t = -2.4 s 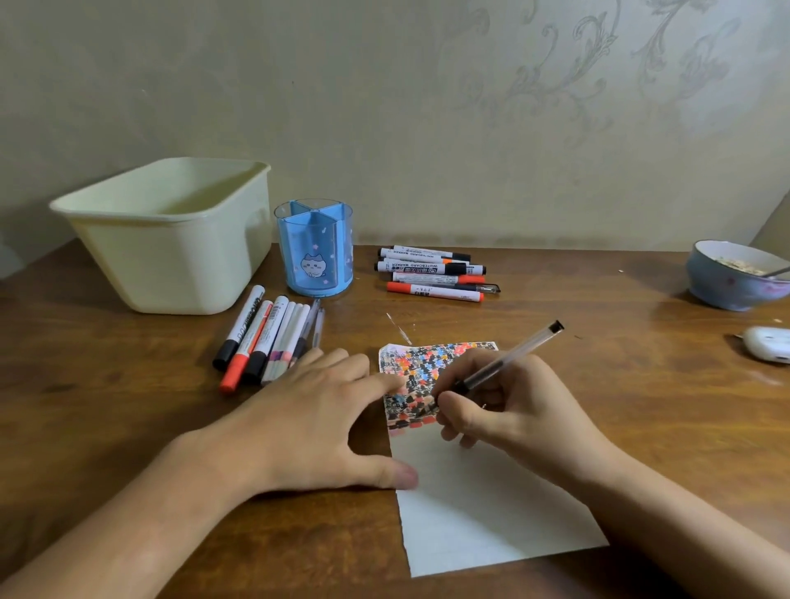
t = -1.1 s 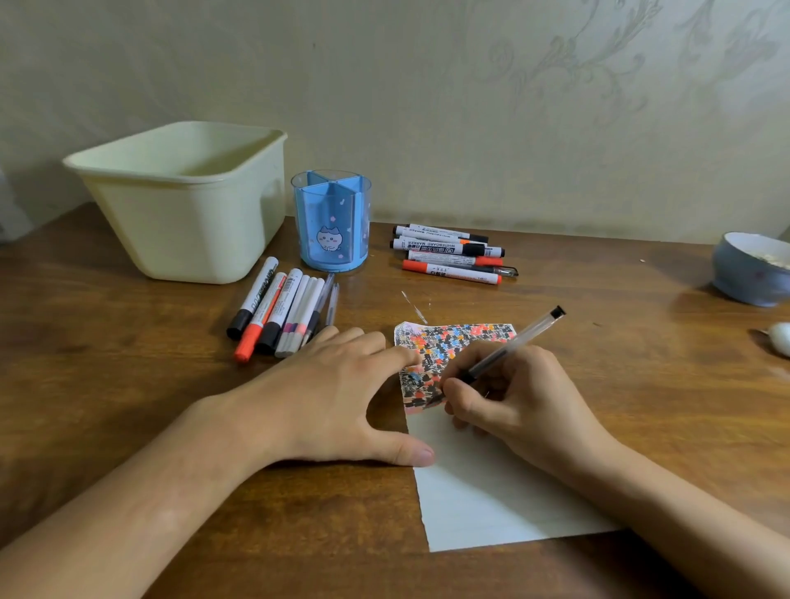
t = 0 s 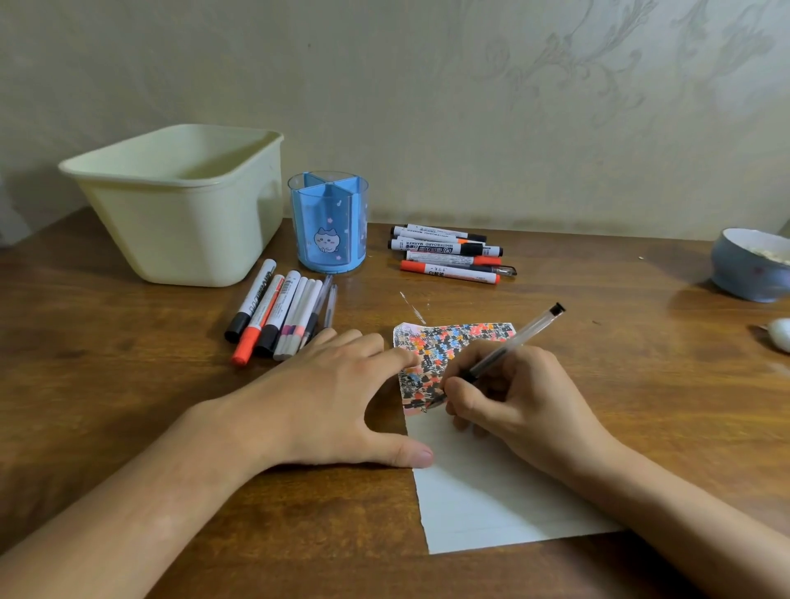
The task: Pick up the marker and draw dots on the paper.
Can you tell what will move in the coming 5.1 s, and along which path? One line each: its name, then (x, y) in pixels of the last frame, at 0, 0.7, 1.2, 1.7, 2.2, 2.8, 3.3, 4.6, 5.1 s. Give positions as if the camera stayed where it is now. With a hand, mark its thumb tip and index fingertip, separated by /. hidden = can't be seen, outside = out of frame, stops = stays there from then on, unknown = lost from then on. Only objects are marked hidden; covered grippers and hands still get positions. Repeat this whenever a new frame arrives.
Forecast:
clear gel pen with black grip: (496, 354) (496, 354) (497, 355) (497, 357) (498, 355) (496, 357) (515, 343) (497, 327) (469, 344)
left hand: (439, 454)/(427, 349) (440, 452)/(432, 348) (441, 453)/(431, 346) (440, 452)/(432, 347) (439, 454)/(432, 348) (440, 454)/(430, 349) (443, 455)/(434, 348) (405, 360)/(424, 337) (410, 354)/(414, 340)
right hand: (451, 384)/(449, 394) (450, 386)/(448, 394) (449, 384)/(447, 394) (447, 386)/(446, 394) (451, 382)/(448, 392) (448, 387)/(446, 396) (459, 372)/(456, 379) (497, 319)/(487, 330) (480, 356)/(470, 346)

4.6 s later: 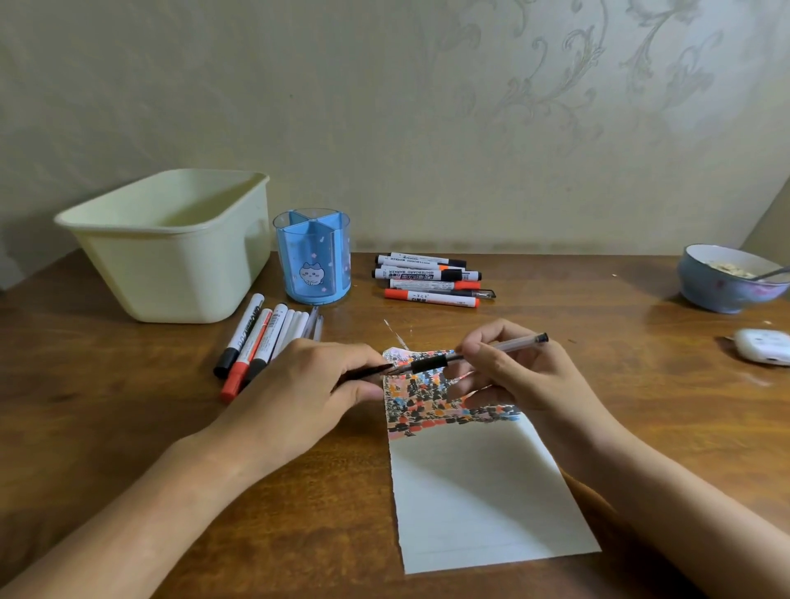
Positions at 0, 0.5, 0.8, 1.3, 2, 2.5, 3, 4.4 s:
clear gel pen with black grip: (467, 354) (441, 372) (445, 373) (431, 372) (308, 346) stops
red whiteboard marker: (432, 298) (432, 298) (432, 298) (432, 298) (432, 298) (432, 298) (437, 305) (470, 388)
red marker cap: (395, 294) (395, 294) (395, 294) (395, 294) (395, 294) (395, 294) (402, 294) (394, 395)
left hand: (385, 388)/(403, 365) (389, 383)/(393, 368) (385, 381)/(393, 376) (406, 399)/(430, 354) (291, 329)/(307, 325) (372, 367)/(381, 332) (402, 425)/(404, 366) (425, 407)/(424, 403)
right hand: (467, 346)/(461, 356) (452, 383)/(442, 373) (447, 380)/(437, 374) (447, 366)/(438, 365) (467, 356)/(450, 349) (464, 319)/(454, 286) (454, 302)/(461, 300) (444, 368)/(432, 392)

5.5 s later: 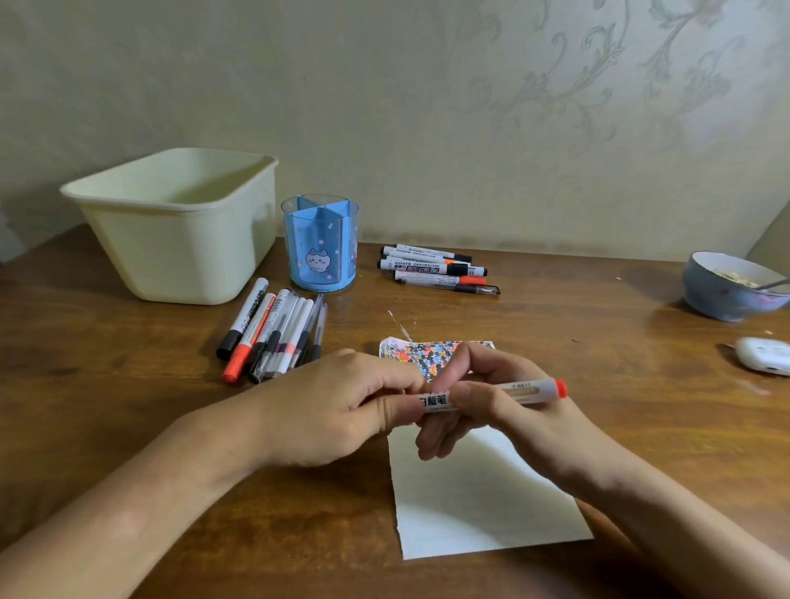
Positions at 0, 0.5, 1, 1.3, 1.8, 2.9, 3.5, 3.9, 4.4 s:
red whiteboard marker: (484, 396) (492, 368) (519, 352) (501, 364) (481, 377) stops
left hand: (435, 400)/(415, 428) (459, 380)/(446, 394) (453, 394)/(431, 336) (414, 461)/(412, 352) (421, 469)/(415, 363) stops
right hand: (447, 381)/(439, 397) (457, 344)/(441, 401) (508, 332)/(482, 372) (455, 372)/(453, 375) (442, 398)/(444, 397) (445, 400)/(445, 402) (442, 400)/(443, 401) (437, 407)/(436, 405) (442, 402)/(440, 404)

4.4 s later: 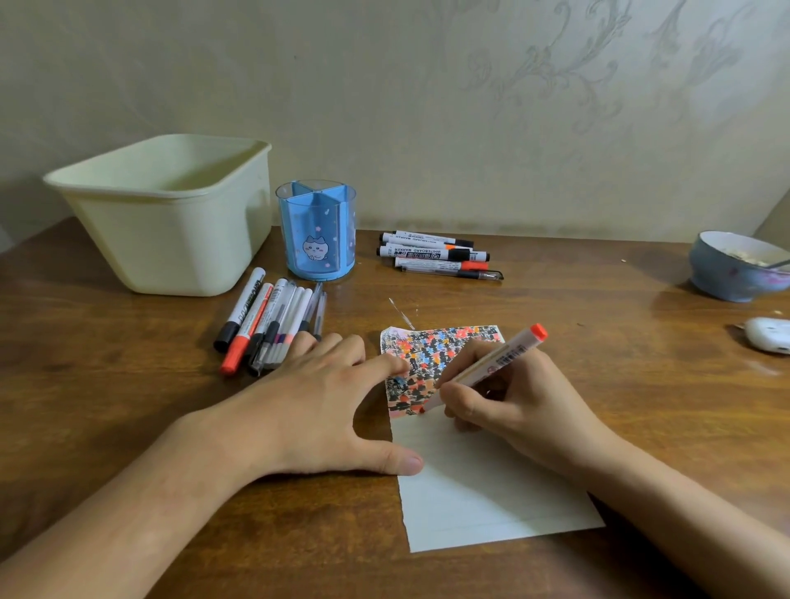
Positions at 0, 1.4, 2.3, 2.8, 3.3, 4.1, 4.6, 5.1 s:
red whiteboard marker: (485, 367) (495, 363) (525, 321) (486, 334) (479, 337) (452, 355) (441, 335) (305, 250)
red marker cap: hidden hidden hidden (368, 342) (376, 360) (382, 348) (374, 326) hidden
left hand: (428, 459)/(419, 352) (428, 459)/(418, 353) (428, 461)/(419, 349) (376, 352)/(423, 279) (396, 373)/(432, 268) (403, 363)/(402, 352) (395, 336)/(385, 340) (283, 261)/(280, 274)
right hand: (447, 391)/(445, 392) (452, 390)/(454, 389) (480, 338)/(493, 329) (482, 330)/(483, 332) (473, 335)/(469, 335) (456, 370)/(446, 354) (445, 336)/(429, 338) (365, 258)/(379, 208)

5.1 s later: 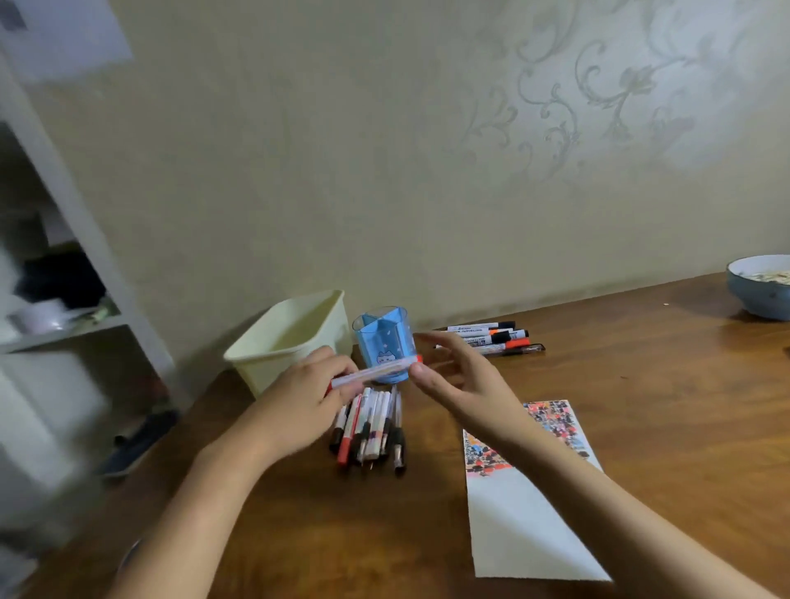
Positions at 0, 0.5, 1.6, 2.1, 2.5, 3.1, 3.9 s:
red whiteboard marker: (374, 372) (302, 313) hidden hidden hidden hidden hidden
clear gel pen with black grip: (507, 352) (507, 352) (507, 352) (507, 352) (502, 356) (517, 363) (537, 413)
left hand: (363, 382)/(362, 391) (283, 317)/(294, 317) (475, 480)/(463, 415) (479, 506)/(468, 425) (475, 504)/(463, 424) (477, 508)/(464, 426) (481, 434)/(480, 419)
right hand: (408, 373)/(415, 334) (422, 408)/(413, 396) (493, 375)/(483, 359) (521, 370)/(514, 345) (525, 356)/(527, 338) (546, 374)/(539, 381) (475, 406)/(480, 428)

